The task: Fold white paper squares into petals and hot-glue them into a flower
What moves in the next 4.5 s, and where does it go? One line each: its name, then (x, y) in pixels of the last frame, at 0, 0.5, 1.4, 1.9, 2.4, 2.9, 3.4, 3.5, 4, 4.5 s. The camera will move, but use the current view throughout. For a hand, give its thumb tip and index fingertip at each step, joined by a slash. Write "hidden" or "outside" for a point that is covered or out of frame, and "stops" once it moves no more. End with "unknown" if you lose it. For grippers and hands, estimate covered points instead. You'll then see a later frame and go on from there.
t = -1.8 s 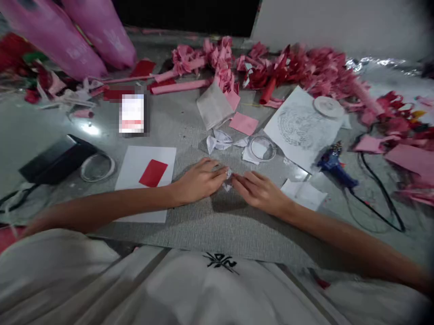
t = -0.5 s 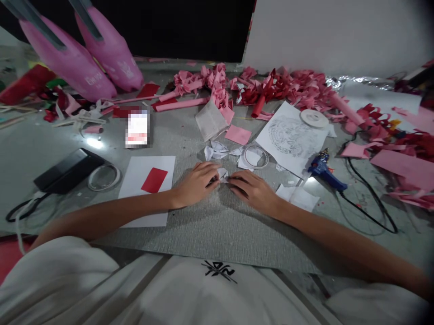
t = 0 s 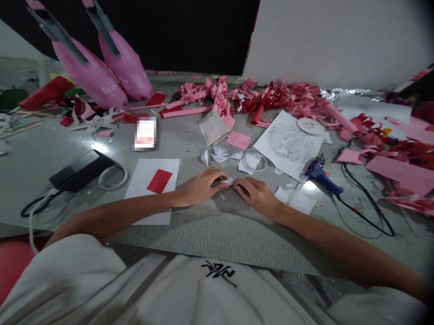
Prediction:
folded white paper petal: (228, 181) (232, 180) (231, 180) (233, 187) (218, 162) (227, 166) (228, 158) (228, 157) (234, 157) (234, 157)
white paper square folded into a petal: hidden hidden hidden hidden hidden (240, 163) (238, 171) (238, 171) (232, 195) (231, 191)
left hand: (227, 186)/(228, 178) (226, 185)/(226, 180) (229, 182)/(230, 179) (229, 188)/(229, 191) (219, 166)/(218, 165) (224, 185)/(233, 178) (224, 183)/(229, 169) (224, 182)/(230, 169) (227, 196)/(231, 194) (228, 191)/(232, 187)
right hand: (236, 187)/(232, 184) (241, 183)/(238, 180) (236, 182)/(237, 178) (231, 188)/(236, 195) (242, 177)/(236, 175) (245, 179)/(237, 173) (240, 180)/(244, 183) (240, 180)/(242, 182) (237, 192)/(231, 190) (236, 186)/(229, 181)

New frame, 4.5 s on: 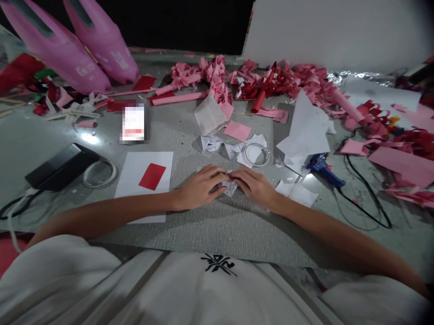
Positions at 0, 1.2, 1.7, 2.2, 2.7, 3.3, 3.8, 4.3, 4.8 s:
left hand: (226, 186)/(231, 182) (225, 185)/(227, 176) (224, 184)/(224, 175) (224, 185)/(228, 174) (224, 187)/(228, 179) stops
right hand: (235, 181)/(228, 176) (234, 176)/(234, 169) (235, 177)/(233, 172) (236, 179)/(230, 175) (237, 180)/(229, 175) (238, 182)/(229, 176) (239, 182)/(229, 177) stops

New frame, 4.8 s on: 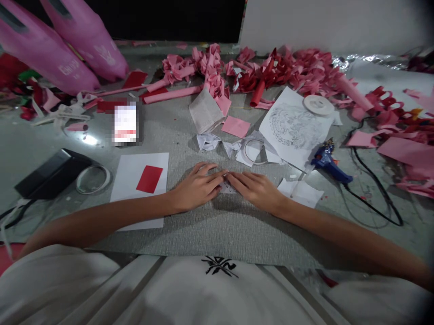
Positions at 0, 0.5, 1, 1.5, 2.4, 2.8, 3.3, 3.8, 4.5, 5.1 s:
white paper square folded into a petal: (227, 185) (227, 185) (226, 182) (227, 183) (223, 173) (223, 174) (222, 182) (220, 182) (220, 180) (222, 175)
left hand: (219, 187)/(227, 180) (219, 187)/(226, 180) (218, 189)/(219, 190) (218, 187)/(226, 182) (213, 183)/(221, 178) (216, 189)/(229, 188) (219, 182)/(224, 176) (218, 182)/(220, 178) (219, 183)/(216, 181) (217, 179)/(217, 173)
right hand: (237, 184)/(225, 179) (233, 181)/(231, 175) (233, 182)/(230, 175) (234, 181)/(230, 173) (231, 183)/(229, 176) (233, 182)/(230, 176) (230, 185)/(227, 172) (232, 186)/(221, 179) (231, 185)/(220, 177) (236, 181)/(223, 168)

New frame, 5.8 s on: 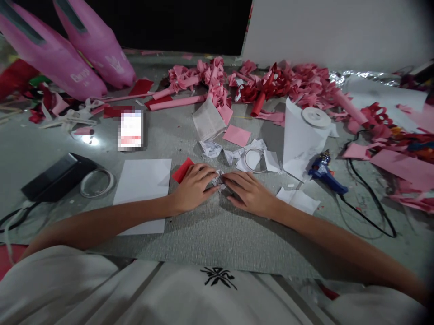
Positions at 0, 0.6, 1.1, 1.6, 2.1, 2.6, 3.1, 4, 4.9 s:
white paper square folded into a petal: (219, 181) (221, 182) (223, 181) (224, 183) (223, 184) (224, 187) (223, 186) (224, 185) (222, 192)
left hand: (220, 187)/(220, 176) (219, 186)/(223, 174) (217, 185)/(224, 180) (216, 185)/(227, 178) (218, 187)/(224, 183) (220, 192)/(222, 187) (217, 192)/(222, 186) (217, 192)/(223, 188) (223, 201)/(218, 187)
right hand: (228, 197)/(221, 183) (231, 193)/(222, 181) (234, 190)/(224, 181) (234, 190)/(224, 181) (235, 193)/(223, 187) (235, 196)/(225, 191) (231, 193)/(224, 188) (232, 198)/(225, 192) (229, 196)/(221, 183)

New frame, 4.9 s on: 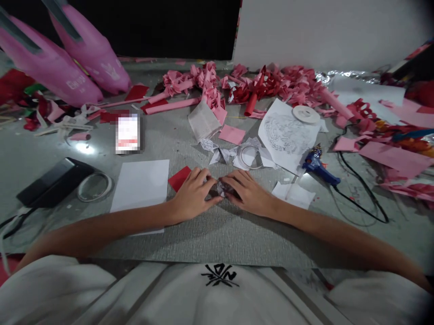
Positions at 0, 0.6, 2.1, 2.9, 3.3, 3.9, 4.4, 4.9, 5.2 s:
folded white paper petal: (227, 155) (227, 155) (227, 155) (227, 155) (227, 155) (227, 155) (227, 155) (223, 153) (224, 167)
white paper square folded into a petal: (221, 188) (227, 182) (225, 185) (224, 184) (224, 186) (222, 180) (214, 169) (211, 164) (217, 175)
left hand: (222, 197)/(216, 183) (218, 189)/(218, 181) (224, 189)/(225, 184) (225, 187)/(224, 189) (226, 188)/(223, 190) (220, 182)/(215, 186) (212, 170)/(206, 174) (210, 169)/(206, 170) (217, 177)/(214, 175)
right hand: (228, 192)/(219, 179) (233, 184)/(231, 176) (232, 185)/(232, 183) (227, 183)/(226, 188) (228, 183)/(226, 187) (234, 177)/(237, 187) (236, 179)/(234, 182) (230, 156)/(229, 159) (237, 172)/(235, 169)

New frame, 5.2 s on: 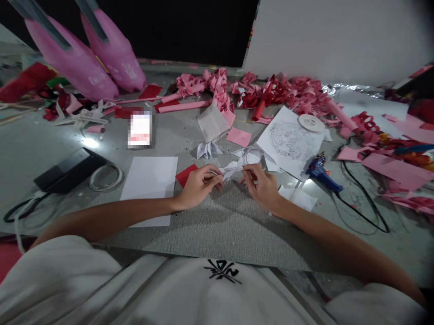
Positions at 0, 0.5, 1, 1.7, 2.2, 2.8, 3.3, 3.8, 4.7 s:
folded white paper petal: (233, 167) (231, 170) (229, 175) (229, 178) (234, 169) (229, 176) (229, 176) (231, 177) (231, 185)
white paper square folded into a petal: (224, 174) (225, 180) (226, 181) (227, 182) (222, 172) (228, 179) (228, 180) (228, 179) (229, 187)
left hand: (224, 176)/(221, 175) (222, 185)/(219, 182) (224, 184)/(219, 177) (224, 183)/(222, 179) (216, 172)/(214, 163) (221, 181)/(221, 176) (223, 182)/(222, 178) (222, 183)/(224, 179) (228, 186)/(225, 193)
right hand: (244, 173)/(241, 170) (242, 176)/(239, 175) (240, 183)/(233, 182) (238, 185)/(232, 183) (244, 174)/(239, 172) (240, 183)/(234, 178) (235, 188)/(234, 183) (237, 183)/(235, 183) (234, 191)/(232, 182)

